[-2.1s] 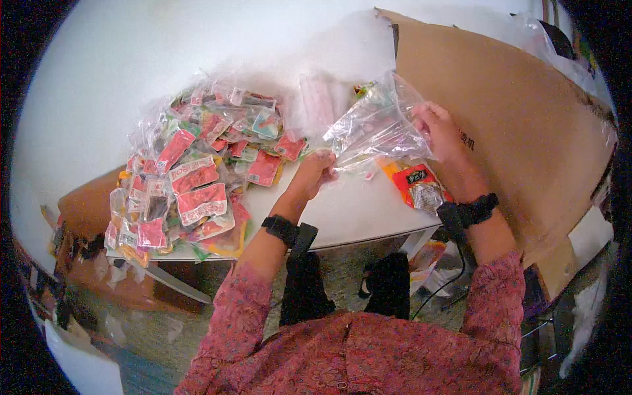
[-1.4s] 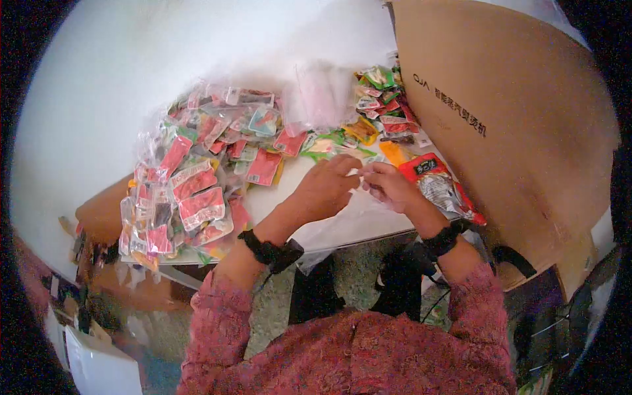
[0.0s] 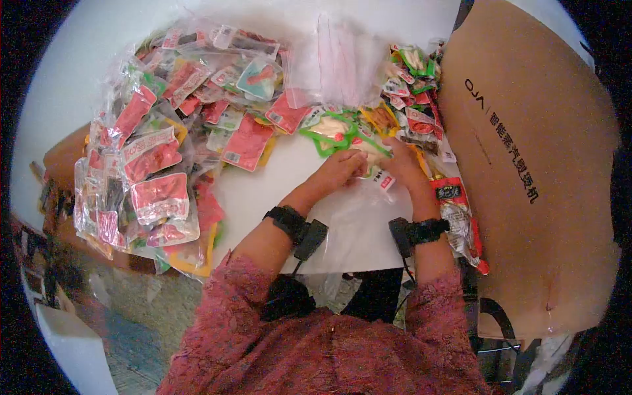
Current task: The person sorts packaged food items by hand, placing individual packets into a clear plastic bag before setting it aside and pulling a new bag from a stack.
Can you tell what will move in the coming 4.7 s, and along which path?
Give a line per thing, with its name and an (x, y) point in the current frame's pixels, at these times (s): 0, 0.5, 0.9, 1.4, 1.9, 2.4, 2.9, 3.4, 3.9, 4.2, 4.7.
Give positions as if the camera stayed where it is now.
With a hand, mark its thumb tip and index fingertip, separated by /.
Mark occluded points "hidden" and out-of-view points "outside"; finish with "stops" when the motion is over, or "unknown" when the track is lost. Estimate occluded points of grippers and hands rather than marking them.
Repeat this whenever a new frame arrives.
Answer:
clear plastic zip bag: (351, 219) (341, 221) (332, 209) (346, 218) stops
green and white snack packet: (372, 160) (373, 144) (352, 123) (355, 148) (357, 148) (358, 147) (360, 144) (360, 143) (360, 143) (363, 140) (360, 137)
left hand: (364, 153)/(363, 172) (342, 121)/(359, 132) (335, 132)/(336, 131) (345, 138)/(349, 139) (340, 130)/(349, 141) (337, 128)/(346, 142) (348, 135)/(356, 139) (353, 138)/(359, 138) (350, 140)/(355, 138) (355, 145)/(359, 141) (354, 140)/(359, 141)
right hand: (376, 162)/(385, 141) (398, 116)/(395, 109) (391, 114)/(374, 113) (366, 133)/(360, 131) (372, 125)/(362, 123) (370, 125)/(362, 125) (376, 122)/(368, 121) (375, 122)/(368, 123) (376, 122)/(370, 124) (381, 120)/(374, 124) (379, 121)/(367, 119)

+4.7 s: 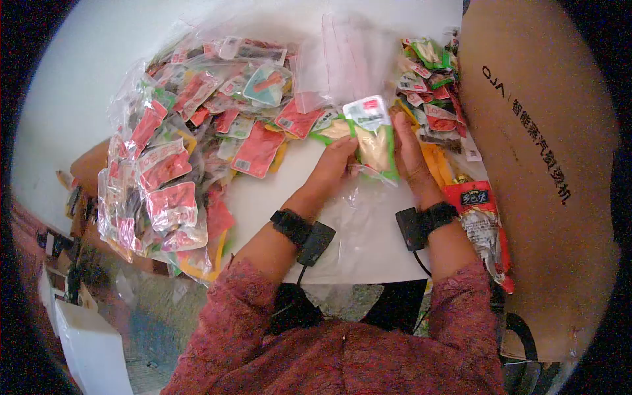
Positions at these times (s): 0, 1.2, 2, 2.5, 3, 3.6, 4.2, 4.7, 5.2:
green and white snack packet: (372, 138) (372, 151) (371, 152) (374, 157) (373, 159) (375, 155) (377, 152) (377, 150) (387, 137)
left hand: (363, 141)/(370, 142) (362, 146)/(367, 143) (360, 145)/(362, 148) (352, 135)/(364, 145) (361, 148)/(368, 142) (357, 162)/(363, 148) (364, 149)/(371, 142) (363, 149)/(370, 142) (376, 163)/(379, 150)
right hand: (389, 118)/(377, 118) (381, 129)/(379, 121) (377, 131)/(376, 126) (382, 128)/(377, 126) (381, 128)/(377, 124) (384, 127)/(378, 122) (390, 122)/(383, 118) (389, 122)/(381, 118) (403, 115)/(389, 114)

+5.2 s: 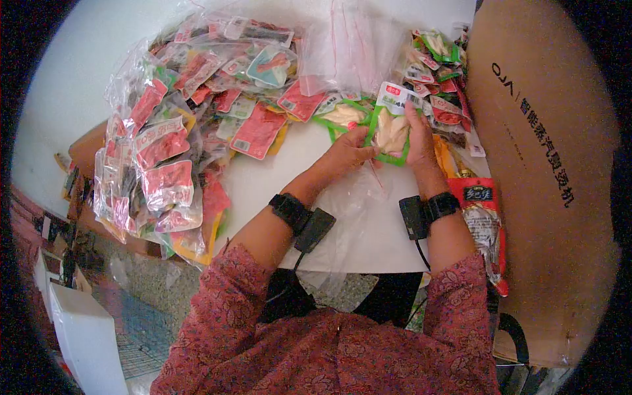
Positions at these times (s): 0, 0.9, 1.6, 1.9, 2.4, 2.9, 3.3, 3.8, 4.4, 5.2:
clear plastic zip bag: (352, 215) (351, 215) (351, 216) (351, 216) (352, 216) (352, 215) (355, 215) (351, 210) (351, 206) (354, 202)
green and white snack packet: (392, 124) (393, 125) (393, 126) (392, 126) (396, 127) (397, 127) (397, 127) (395, 128) (378, 138) (344, 200)
left hand: (380, 150)/(384, 137) (374, 152)/(381, 135) (373, 152)/(381, 137) (375, 149)/(379, 134) (376, 147)/(375, 144) (366, 134)/(366, 144) (368, 146)/(365, 154) (362, 158)/(360, 158) (376, 145)/(365, 142) (369, 136)/(360, 137)
right hand: (410, 103)/(395, 102) (412, 105)/(398, 102) (412, 105)/(400, 104) (410, 107)/(404, 104) (409, 109)/(409, 101) (412, 112)/(417, 101) (415, 113)/(418, 99) (413, 113)/(418, 99) (393, 124)/(389, 110) (373, 139)/(369, 131)

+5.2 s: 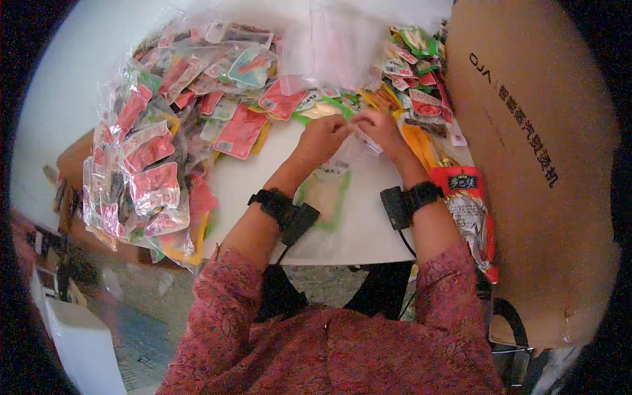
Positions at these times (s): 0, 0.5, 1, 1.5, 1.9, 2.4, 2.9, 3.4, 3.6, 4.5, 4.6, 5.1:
clear plastic zip bag: (338, 196) (347, 199) (350, 196) (354, 196) (357, 198) (353, 200) (350, 198) (342, 204) (340, 207) (346, 211) stops
green and white snack packet: (327, 195) (334, 198) (333, 195) (337, 193) (338, 195) (338, 199) (338, 198) (334, 201) stops
yellow and white snack packet: (381, 100) (381, 100) (381, 100) (381, 100) (381, 100) (372, 109) (381, 116) (360, 133) (358, 136) (367, 137) (371, 134) (372, 134)
left hand: (349, 130)/(340, 132) (359, 133)/(359, 139) (353, 132)/(354, 136) (353, 135)/(351, 140) (353, 137)/(352, 139) (354, 138)/(359, 133) (351, 135)/(354, 127) (339, 115)/(347, 126) (346, 123)/(353, 125) (342, 115)/(356, 125) (346, 122)/(357, 129) (347, 122)/(354, 124)
right hand: (353, 133)/(349, 126) (370, 117)/(388, 92) (379, 138)/(390, 107) (446, 218)/(447, 191) (423, 158)/(432, 130) (361, 122)/(378, 96) (375, 125)/(381, 133) (364, 120)/(358, 122) (363, 124)/(358, 124) (377, 111)/(373, 114) (382, 109)/(377, 113) (384, 108)/(377, 110)

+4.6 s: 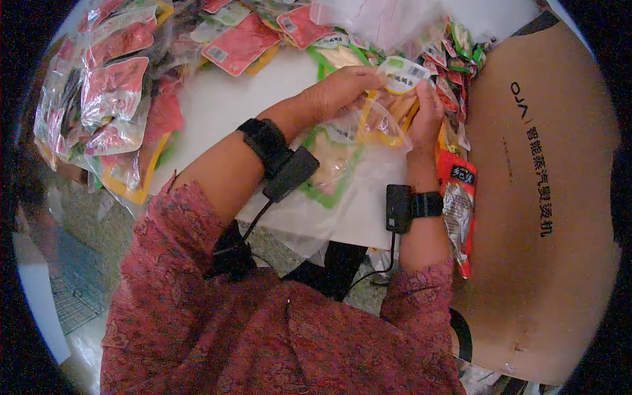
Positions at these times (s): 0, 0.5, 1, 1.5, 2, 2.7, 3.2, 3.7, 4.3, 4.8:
yellow and white snack packet: (392, 103) (393, 103) (393, 106) (401, 102) (408, 101) (418, 97) (415, 90) (417, 93) (420, 95) (413, 97)
left hand: (380, 79)/(385, 91) (383, 80)/(386, 86) (388, 80)/(387, 89) (389, 103)/(392, 105) (379, 117)/(395, 105) (386, 98)/(393, 92) (392, 104)/(389, 115) (387, 103)/(384, 116) (389, 110)/(387, 118) (398, 113)/(388, 98)
right hand: (420, 84)/(410, 85) (422, 85)/(412, 82) (428, 82)/(411, 76) (437, 85)/(418, 77) (445, 89)/(431, 76) (450, 93)/(431, 75) (448, 94)/(441, 87) (458, 96)/(447, 85) (459, 95)/(450, 84) (443, 97)/(445, 90)

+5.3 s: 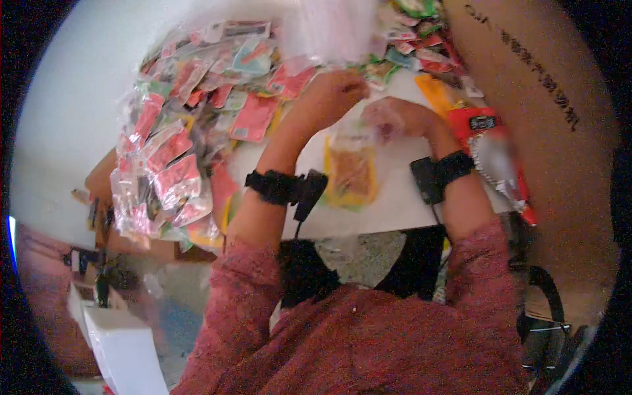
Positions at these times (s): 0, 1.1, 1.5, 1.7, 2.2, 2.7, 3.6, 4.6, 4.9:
small green and white snack packet: (377, 74) (377, 74) (377, 74) (378, 71) (393, 83) (376, 87) (385, 83) stops
left hand: (361, 93)/(357, 91) (368, 113)/(369, 112) (369, 114)/(369, 112) (361, 105)/(364, 104) (372, 110)/(365, 90) (366, 101)/(371, 105) (366, 102)/(368, 99) (368, 104)/(363, 106) (367, 105)/(363, 106)
right hand: (375, 132)/(363, 120) (389, 88)/(391, 88) (380, 100)/(374, 91) (383, 81)/(381, 70) (401, 64)/(405, 53) (376, 72)/(371, 71) (374, 78)/(375, 70) (370, 83)/(373, 74) (370, 83)/(372, 74)

